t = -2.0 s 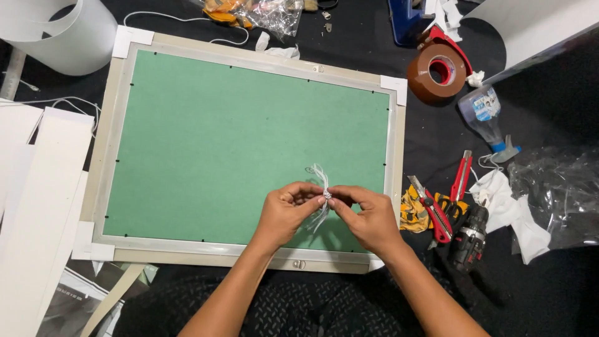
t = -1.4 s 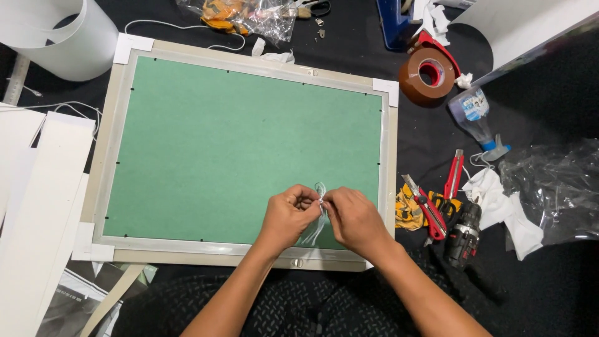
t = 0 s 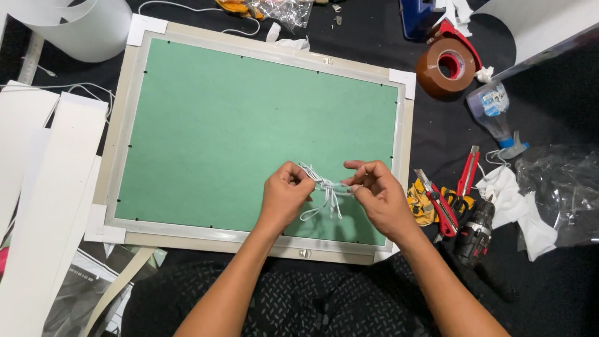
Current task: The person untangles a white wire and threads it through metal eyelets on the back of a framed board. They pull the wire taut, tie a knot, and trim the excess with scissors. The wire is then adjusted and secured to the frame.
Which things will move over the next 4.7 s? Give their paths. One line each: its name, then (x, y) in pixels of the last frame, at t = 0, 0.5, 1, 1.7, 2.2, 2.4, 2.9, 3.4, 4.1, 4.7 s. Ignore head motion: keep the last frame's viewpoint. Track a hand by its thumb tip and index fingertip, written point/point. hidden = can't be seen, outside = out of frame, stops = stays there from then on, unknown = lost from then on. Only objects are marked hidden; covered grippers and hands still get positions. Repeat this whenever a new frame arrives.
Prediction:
white wire: (327, 189) (334, 189) (405, 187) (342, 184) (345, 181) (344, 187) (328, 190) (313, 163) (314, 175) (354, 176)
left hand: (308, 185)/(308, 185) (322, 184)/(322, 180) (236, 149)/(250, 154) (335, 188)/(335, 182) (289, 158)/(264, 149) (343, 191)/(343, 180) (318, 186)/(325, 187) (253, 156)/(258, 159) (210, 124)/(203, 161) (316, 193)/(322, 190)
right hand: (355, 188)/(356, 178) (351, 184)/(345, 177) (455, 149)/(451, 146) (351, 186)/(365, 155) (353, 185)/(350, 172) (346, 184)/(345, 172) (350, 199)/(345, 197) (448, 169)/(450, 166) (477, 137)/(475, 145) (365, 175)/(357, 180)

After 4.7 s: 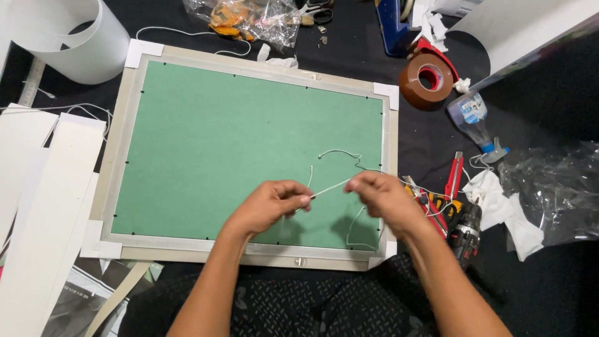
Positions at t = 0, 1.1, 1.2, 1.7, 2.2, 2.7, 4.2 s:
white wire: (342, 184) (354, 196) (351, 197) (386, 200) (375, 200) (377, 200) (379, 197)
left hand: (306, 202)/(312, 198) (302, 185)/(289, 180) (307, 186)/(297, 179) (307, 184)/(306, 186) (314, 189)/(302, 187) (319, 186)/(317, 182) (311, 181)/(311, 181)
right hand: (352, 183)/(345, 188) (351, 172)/(350, 167) (341, 177)/(336, 166) (322, 201)/(313, 200) (308, 211)/(318, 199) (314, 199)/(321, 197) (331, 203)/(322, 202)

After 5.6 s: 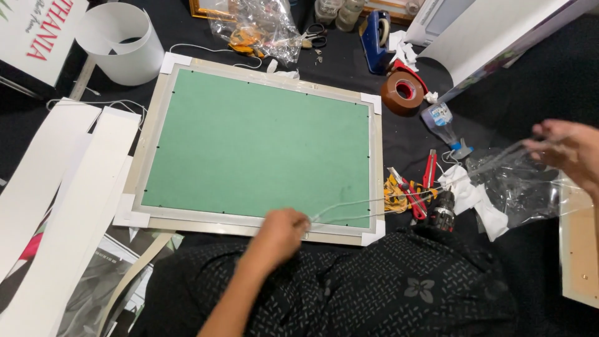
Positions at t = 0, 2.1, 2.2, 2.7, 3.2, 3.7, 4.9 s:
white wire: (412, 196) hidden (392, 206) (339, 192) (355, 193) stops
left hand: (307, 225)/(308, 226) (266, 181)/(238, 158) (292, 211)/(277, 180) (296, 225)/(298, 223) (296, 224)/(296, 223) (304, 222)/(299, 220) (315, 226)/(309, 223)

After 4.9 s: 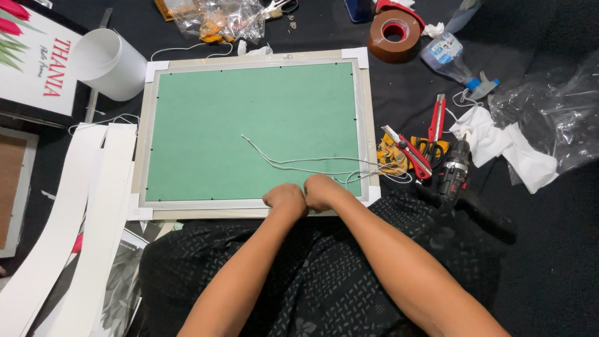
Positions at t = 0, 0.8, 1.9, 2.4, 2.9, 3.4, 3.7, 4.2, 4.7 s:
white wire: (337, 166) (335, 167) (329, 168) (324, 167) (322, 167) (324, 163) (326, 164) (297, 158) (366, 146)
left hand: (295, 201)/(293, 199) (295, 209)/(287, 206) (288, 210)/(288, 210) (273, 196)/(269, 193) (280, 189)/(281, 171) (292, 204)/(288, 170) (287, 194)/(285, 175) (267, 178)/(273, 170) (258, 172)/(263, 167)
right hand: (310, 200)/(311, 203) (300, 206)/(305, 206) (294, 206)/(296, 209) (302, 201)/(303, 201) (303, 198)/(307, 201) (292, 192)/(298, 196) (293, 195)/(294, 194) (318, 160)/(312, 168) (598, 75)/(589, 64)

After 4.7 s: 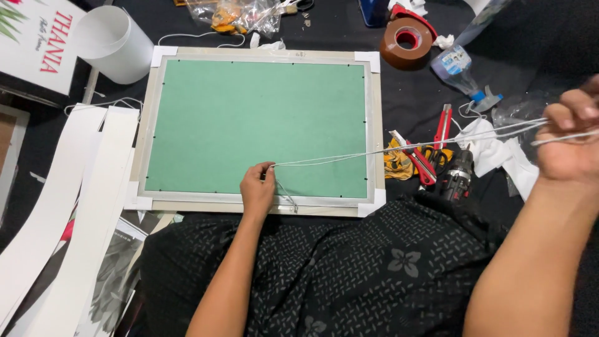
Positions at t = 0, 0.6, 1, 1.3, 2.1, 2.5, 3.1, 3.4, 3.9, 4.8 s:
white wire: (384, 151) (307, 89) (280, 32) (298, 29) (324, 46) (319, 44) (325, 134) (329, 129) (344, 145) (322, 123)
left hand: (269, 170)/(273, 165) (237, 82)/(249, 102) outside outside (300, 53)/(294, 49) (295, 54)/(292, 53) (310, 167)/(308, 170) (317, 149)/(309, 143) (347, 101)/(345, 103) (298, 65)/(299, 57)
right hand: outside (446, 91)/(431, 84) (389, 117)/(378, 117) (393, 105)/(389, 105) (426, 87)/(421, 86) (427, 72)/(423, 72) (415, 78)/(414, 86) (394, 89)/(397, 86) (355, 108)/(351, 102) (353, 105)/(348, 100)

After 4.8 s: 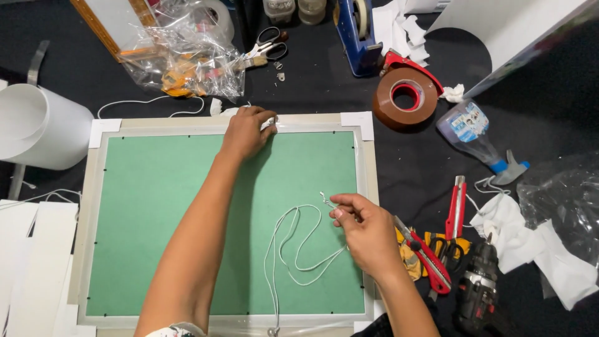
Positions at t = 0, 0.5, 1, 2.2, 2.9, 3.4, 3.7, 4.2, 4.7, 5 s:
white wire: (299, 239) (289, 234) (288, 234) (289, 231) (304, 227) (299, 218) (299, 218) (301, 221) (302, 220) (273, 173)
left hand: (273, 127)/(273, 117) (264, 120)/(272, 120) (282, 126)/(272, 126) (274, 123)/(274, 120) (271, 126)/(275, 119) (271, 127)/(274, 118) (272, 126)/(273, 118) (272, 124)/(273, 123) (273, 123)/(273, 123) (272, 193)/(276, 192)
right hand: (340, 213)/(333, 203) (326, 204)/(320, 196) (312, 202)/(299, 199) (303, 186)/(301, 185) (292, 122)/(292, 126) (289, 117)/(288, 122) (284, 117)/(282, 118) (285, 122)/(280, 119) (278, 123)/(279, 114) (284, 166)/(286, 178)

